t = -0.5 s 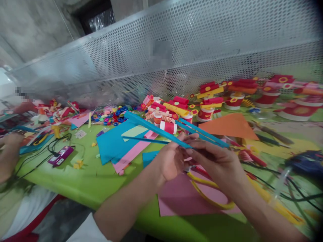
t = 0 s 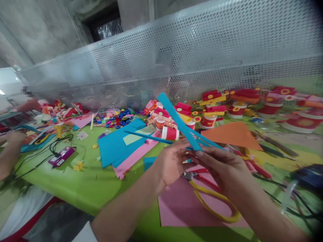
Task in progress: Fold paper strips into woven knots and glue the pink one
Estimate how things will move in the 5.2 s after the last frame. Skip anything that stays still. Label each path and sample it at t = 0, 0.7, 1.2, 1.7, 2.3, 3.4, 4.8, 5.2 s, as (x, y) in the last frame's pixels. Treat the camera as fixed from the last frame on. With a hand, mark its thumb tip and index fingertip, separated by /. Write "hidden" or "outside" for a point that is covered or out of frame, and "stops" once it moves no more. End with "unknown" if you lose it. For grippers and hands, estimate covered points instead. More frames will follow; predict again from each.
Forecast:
blue paper strip: (179, 122) (190, 115) (204, 114) (201, 120) (198, 123) (211, 115) (216, 124) (219, 121)
blue paper strip: (154, 138) (162, 131) (164, 139) (162, 139) (158, 138) (159, 139) (153, 140) (164, 139)
left hand: (191, 143)/(196, 141) (192, 141)/(191, 144) (200, 146)/(196, 144) (198, 146)/(195, 143) (199, 147)/(195, 148) (201, 149)/(198, 149) (199, 151)/(197, 153) (201, 150)/(197, 150)
right hand: (197, 153)/(198, 150) (205, 147)/(206, 147) (203, 149)/(201, 147) (199, 153)/(197, 147) (203, 150)/(203, 151) (206, 151)/(207, 151) (207, 147)/(206, 154) (201, 156)/(203, 153)

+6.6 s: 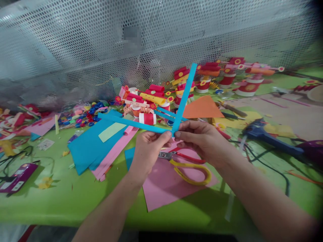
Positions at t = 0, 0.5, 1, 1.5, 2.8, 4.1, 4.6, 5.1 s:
blue paper strip: (185, 99) (185, 98) (180, 97) (176, 95) (201, 177) (173, 174) (172, 171) (169, 180)
blue paper strip: (135, 124) (139, 127) (135, 129) (132, 130) (137, 133) (133, 135) (139, 129) (141, 127)
left hand: (173, 131)/(173, 136) (174, 132)/(172, 134) (173, 131)/(171, 134) (173, 130)/(171, 132) (169, 129)/(168, 132) (172, 130)/(171, 132) (178, 132)/(176, 128) (175, 133)/(176, 127)
right hand: (174, 135)/(177, 131) (173, 137)/(175, 133) (175, 136)/(174, 132) (174, 133)/(174, 131) (172, 133)/(173, 132) (171, 134)/(174, 135) (174, 130)/(178, 136) (173, 131)/(176, 138)

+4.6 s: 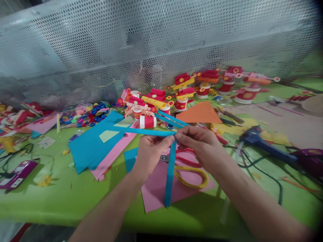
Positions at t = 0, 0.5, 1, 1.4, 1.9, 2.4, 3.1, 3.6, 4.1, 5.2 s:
blue paper strip: (171, 172) (167, 180) (165, 177) (165, 168) (167, 168) (172, 174) (172, 173) (166, 172) (150, 175) (151, 168)
blue paper strip: (140, 131) (141, 129) (142, 129) (144, 127) (132, 125) (131, 128) (237, 166) (216, 186) (224, 187) (219, 179)
left hand: (177, 135)/(175, 131) (174, 135)/(175, 130) (172, 134)/(172, 130) (175, 135)/(175, 132) (172, 135)/(176, 132) (173, 134)/(174, 131) (173, 134)/(173, 135) (171, 134)/(171, 137) (172, 143)/(171, 145) (175, 143)/(173, 144)
right hand: (173, 133)/(177, 139) (173, 133)/(175, 141) (178, 126)/(176, 136) (173, 134)/(175, 140) (174, 130)/(178, 138) (175, 131)/(178, 139) (173, 137)/(175, 140) (173, 135)/(174, 142) (173, 148)/(175, 152) (176, 145)/(176, 150)

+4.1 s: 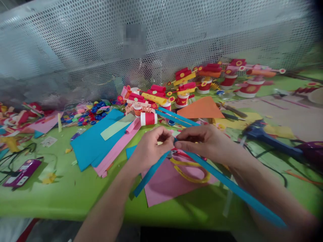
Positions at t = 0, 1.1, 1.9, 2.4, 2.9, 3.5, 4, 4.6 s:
blue paper strip: (152, 171) (153, 164) (187, 167) (193, 152) (187, 150) (185, 147) (191, 152) (213, 82)
blue paper strip: (227, 182) (222, 174) (252, 114) (246, 103) (265, 111) (204, 91) (172, 100) (140, 104)
left hand: (174, 138)/(172, 141) (177, 139)/(174, 140) (175, 129)/(175, 128) (177, 132)/(177, 130) (178, 133)/(177, 137) (169, 130)/(170, 136) (175, 143)/(171, 144) (169, 125)/(169, 128)
right hand: (175, 144)/(177, 148) (178, 140)/(178, 145) (181, 130)/(186, 126) (179, 134)/(183, 132) (176, 134)/(179, 135) (173, 132)/(180, 139) (176, 138)/(181, 142) (171, 127)/(172, 129)

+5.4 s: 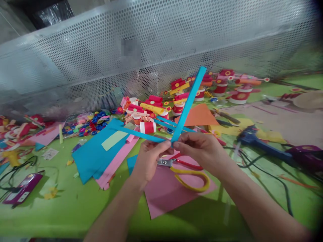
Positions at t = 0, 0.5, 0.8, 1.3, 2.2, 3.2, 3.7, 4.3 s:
blue paper strip: (189, 104) (195, 100) (199, 154) (186, 188) (168, 170) (168, 179) (169, 175) (181, 184)
blue paper strip: (140, 134) (138, 133) (136, 137) (137, 140) (137, 141) (137, 138) (138, 141) (143, 142)
left hand: (172, 142)/(171, 142) (169, 138)/(169, 142) (167, 138)/(168, 142) (167, 136)/(169, 138) (171, 139)/(169, 135) (170, 139)/(172, 141) (174, 141)/(175, 136) (171, 143)/(171, 142)
right hand: (172, 143)/(174, 149) (170, 145)/(171, 141) (171, 143)/(171, 140) (173, 140)/(167, 139) (177, 138)/(174, 136) (172, 145)/(175, 149) (174, 142)/(175, 146) (177, 141)/(180, 148)

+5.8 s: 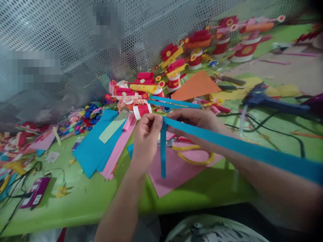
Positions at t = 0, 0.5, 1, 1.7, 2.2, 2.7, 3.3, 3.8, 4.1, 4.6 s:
blue paper strip: (164, 149) (187, 152) (179, 147) (177, 147) (174, 162) (174, 166) (176, 168) (182, 154) (188, 158) (200, 151)
blue paper strip: (235, 145) (250, 107) (251, 104) (251, 104) (238, 111) (239, 117) (230, 114) (245, 108) (235, 102) (232, 87)
left hand: (163, 115)/(164, 120) (162, 117)/(169, 120) (175, 126)/(172, 113) (175, 123)/(171, 118) (170, 122)/(166, 118) (168, 119)/(164, 116) (168, 118)/(164, 116) (167, 120)/(167, 115) (164, 121)/(168, 118) (167, 129)/(171, 125)
right hand: (166, 128)/(167, 124) (171, 119)/(175, 120) (173, 116)/(177, 117) (174, 115)/(177, 118) (170, 119)/(173, 118) (170, 118)/(172, 117) (168, 117)/(172, 115) (169, 120)/(175, 120) (164, 127)/(168, 124) (166, 130)/(171, 135)

